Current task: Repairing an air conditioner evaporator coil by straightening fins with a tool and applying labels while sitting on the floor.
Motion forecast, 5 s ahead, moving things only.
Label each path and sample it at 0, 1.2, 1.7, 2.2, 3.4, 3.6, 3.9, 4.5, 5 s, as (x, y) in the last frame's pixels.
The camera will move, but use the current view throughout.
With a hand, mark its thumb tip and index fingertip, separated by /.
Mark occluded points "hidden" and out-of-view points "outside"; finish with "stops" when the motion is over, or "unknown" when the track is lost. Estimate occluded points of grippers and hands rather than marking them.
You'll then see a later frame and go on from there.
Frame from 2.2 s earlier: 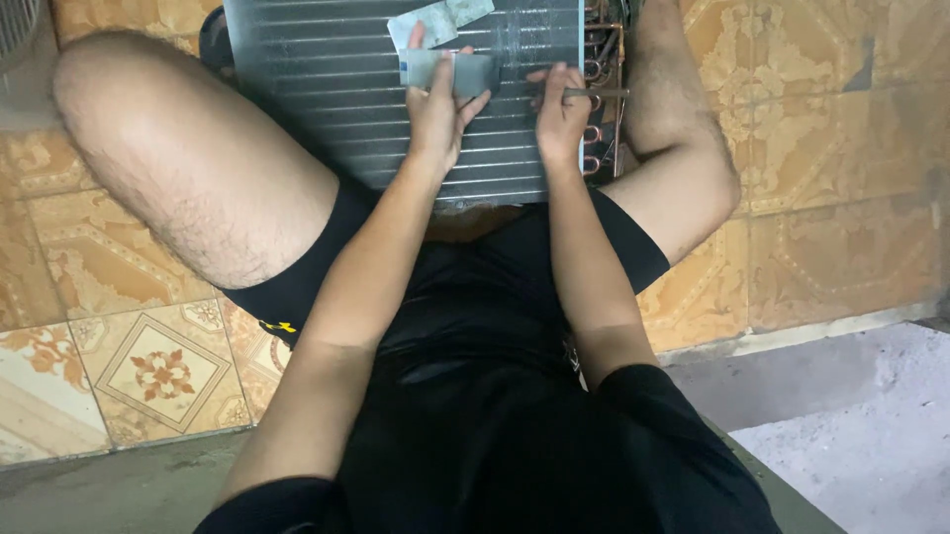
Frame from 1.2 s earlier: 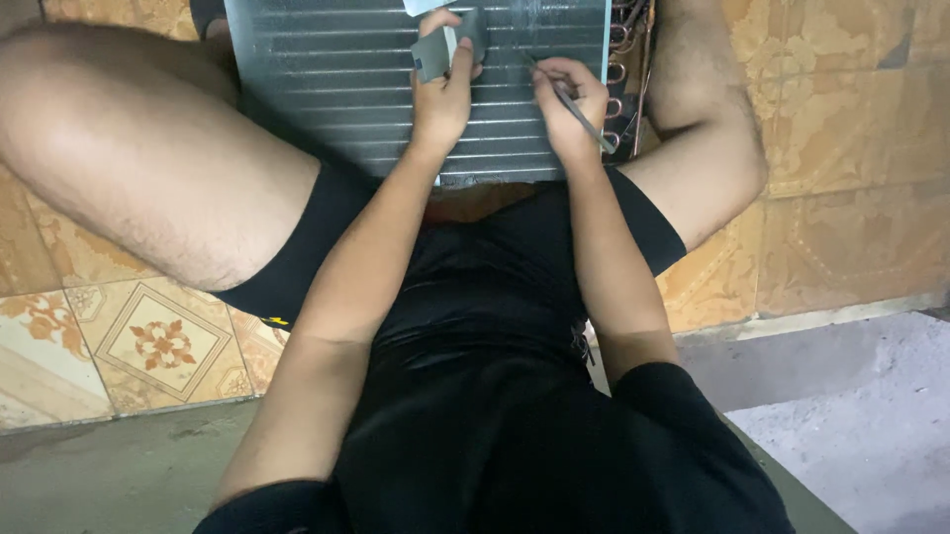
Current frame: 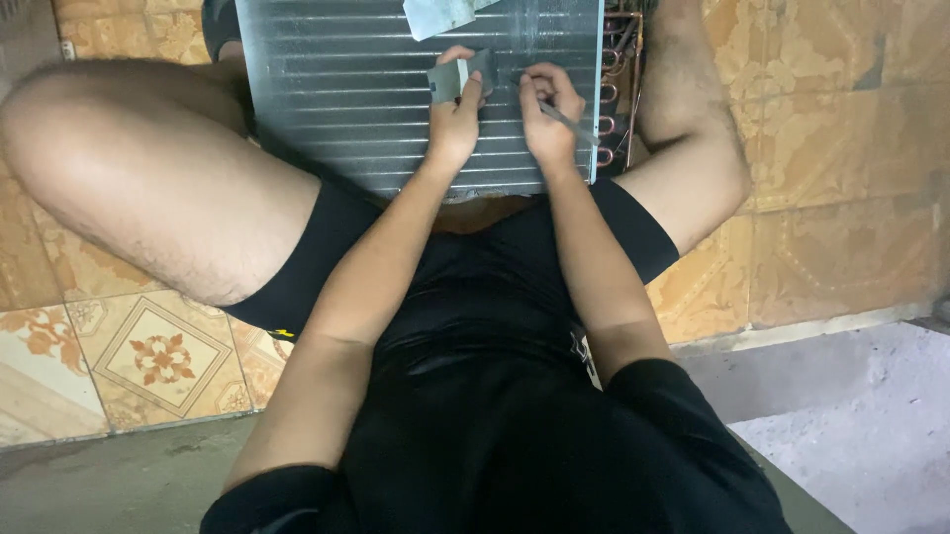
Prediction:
thin metal tweezers: (564, 120) (558, 119) (546, 127) (547, 122) (544, 123) (551, 128) (547, 122) stops
right hand: (526, 83)/(528, 72) (520, 84)/(524, 74) (516, 83)/(523, 104) (515, 85)/(517, 102) (514, 85)/(518, 100) (522, 81)/(523, 97) stops

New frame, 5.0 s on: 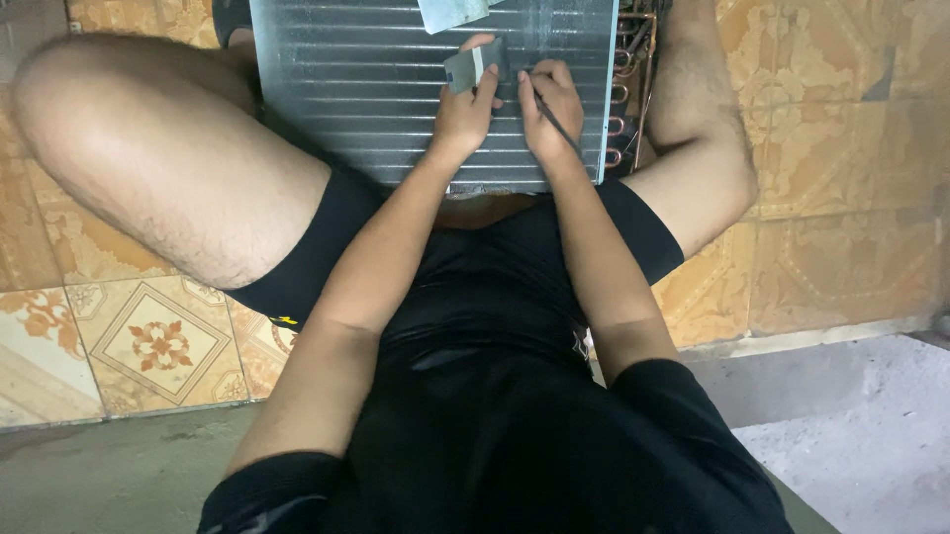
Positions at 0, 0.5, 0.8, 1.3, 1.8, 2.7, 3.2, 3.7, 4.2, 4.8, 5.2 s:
gray metal fin plate with white band: (477, 65) (477, 66) (476, 66) (476, 65) (474, 61) (472, 67) (468, 64) (469, 63) (472, 60) (470, 64) (494, 94)
left hand: (491, 69)/(492, 37) (491, 70)/(493, 38) (492, 71)/(495, 38) (491, 72)/(493, 36) (490, 73)/(493, 36) (490, 77)/(491, 37) (486, 80)/(489, 34) (487, 79)/(488, 33) (488, 79)/(488, 31) (489, 81)/(489, 36) (518, 84)/(529, 74)

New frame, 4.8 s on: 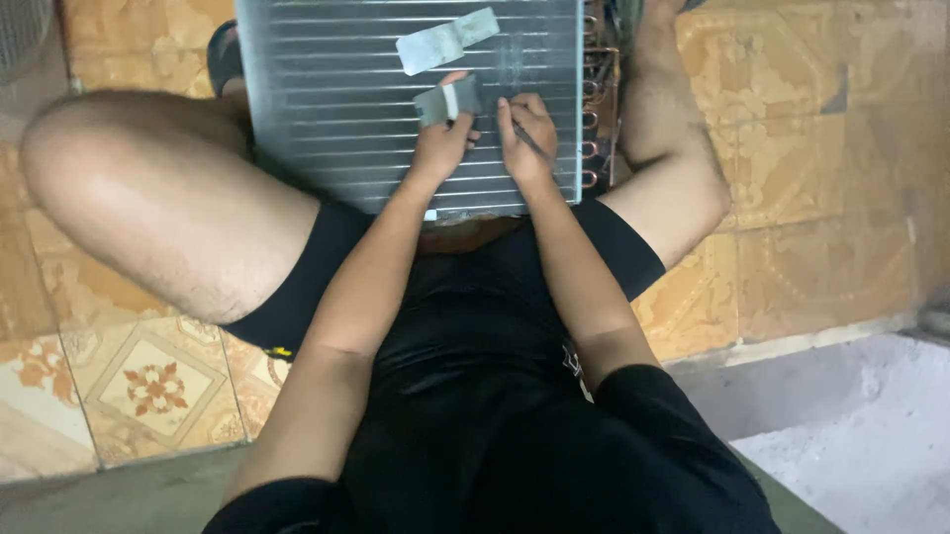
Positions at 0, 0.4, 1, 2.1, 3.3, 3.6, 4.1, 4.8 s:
gray metal fin plate with white band: (448, 101) (470, 128) hidden (509, 179) (414, 135) (415, 128) (432, 114) (448, 106)
thin metal tweezers: (527, 139) (531, 146) (532, 148) hidden hidden (553, 160) (653, 94) (492, 51)
left hand: (467, 115)/(464, 76) (491, 118)/(502, 109) (603, 528)/(644, 474) (498, 148)/(507, 154) (409, 113)/(410, 87) (419, 111)/(413, 78) (429, 104)/(425, 75) (449, 100)/(451, 72)
right hand: (503, 107)/(502, 117) (499, 104)/(500, 116) (506, 106)/(505, 117) (516, 105)/(519, 111) (515, 101)/(514, 109) (535, 92)/(504, 120) (593, 48)/(574, 45) (505, 78)/(515, 87)

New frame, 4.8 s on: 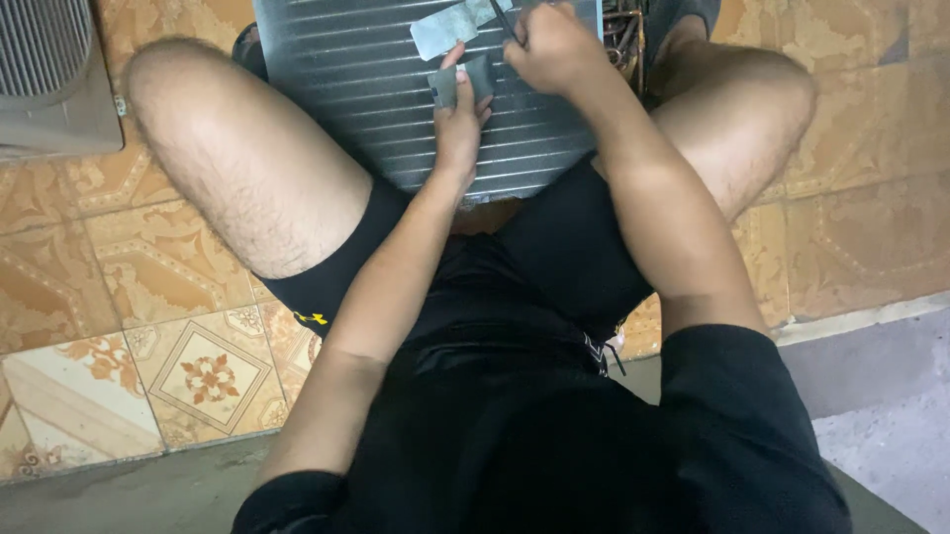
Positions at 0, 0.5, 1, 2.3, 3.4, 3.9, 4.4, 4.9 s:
thin metal tweezers: (503, 21) (511, 26) (519, 21) (502, 32) (512, 44) (503, 46) stops
left hand: (461, 76)/(461, 47) (474, 83)/(468, 48) (474, 85)/(468, 49) (486, 88)/(480, 52) (485, 88)/(490, 59) (485, 90)/(489, 57) stops
right hand: (518, 47)/(530, 56) (512, 46)/(523, 42) (511, 47)/(526, 45) (496, 61)/(515, 59) (503, 56)/(513, 74) (502, 57)/(506, 59) (489, 64)/(508, 55) (500, 55)/(513, 58)

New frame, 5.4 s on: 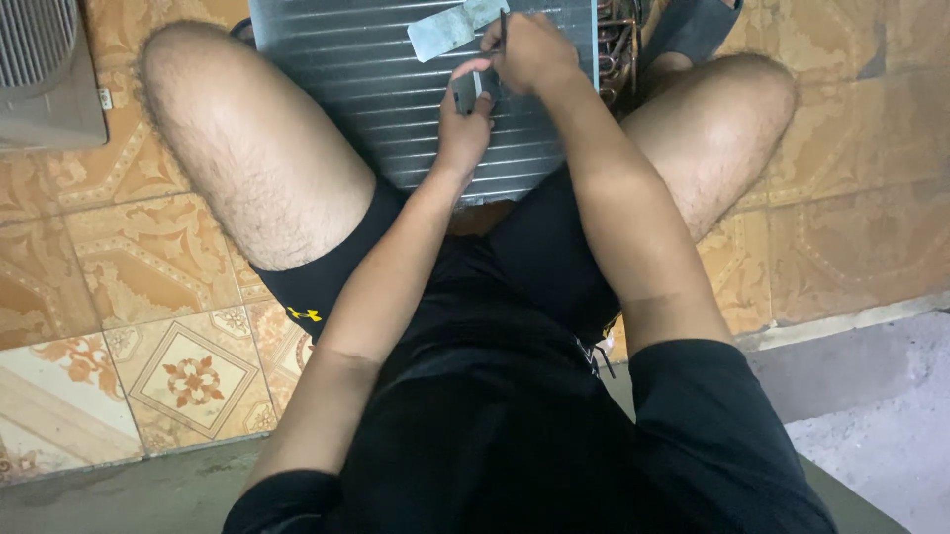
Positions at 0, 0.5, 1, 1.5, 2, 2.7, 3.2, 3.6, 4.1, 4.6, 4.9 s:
gray metal fin plate with white band: (473, 89) (473, 87) (471, 87) (471, 84) (471, 86) (470, 95) (466, 77) (466, 73) (466, 77) (463, 69) (466, 69)
left hand: (483, 102)/(490, 67) (485, 103)/(488, 69) (481, 99)/(482, 65) (480, 94)/(482, 63) (479, 94)/(480, 67) (478, 106)/(485, 72) (476, 90)/(477, 59) (475, 86)/(471, 57) (477, 87)/(479, 80) (473, 82)/(470, 51) (475, 82)/(477, 79)
right hand: (498, 61)/(489, 49) (497, 60)/(487, 48) (504, 61)/(493, 53) (506, 56)/(501, 56) (505, 52)/(505, 52) (508, 43)/(512, 50) (501, 54)/(502, 53) (502, 54)/(504, 55) stops

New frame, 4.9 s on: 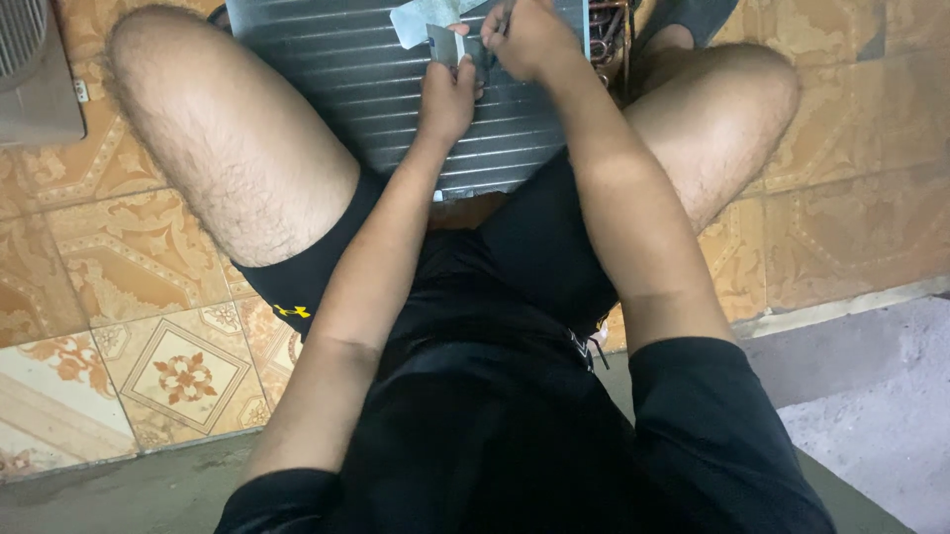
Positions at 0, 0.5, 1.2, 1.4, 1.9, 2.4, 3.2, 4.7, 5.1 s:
gray metal fin plate with white band: (457, 47) (457, 51) (453, 50) (456, 45) (465, 61) (463, 61) (465, 63) (468, 63) (461, 59)
thin metal tweezers: (503, 19) (501, 16) (510, 15) (518, 20) (522, 22) (519, 29) (520, 32) (518, 27) (510, 32)
left hand: (467, 61)/(470, 59) (468, 65)/(477, 72) (467, 65)/(469, 79) (466, 63)/(461, 29) (470, 73)/(466, 33) (467, 74)/(462, 36) (473, 75)/(466, 38) (472, 76)/(471, 40) (465, 71)/(462, 34)
right hand: (496, 36)/(492, 39) (491, 31)/(487, 33) (498, 30)/(492, 28) (499, 41)/(506, 39) (517, 39)/(518, 34) (514, 54)/(518, 51) (516, 59)/(508, 46) (513, 51)/(516, 57) (509, 72)/(504, 59)

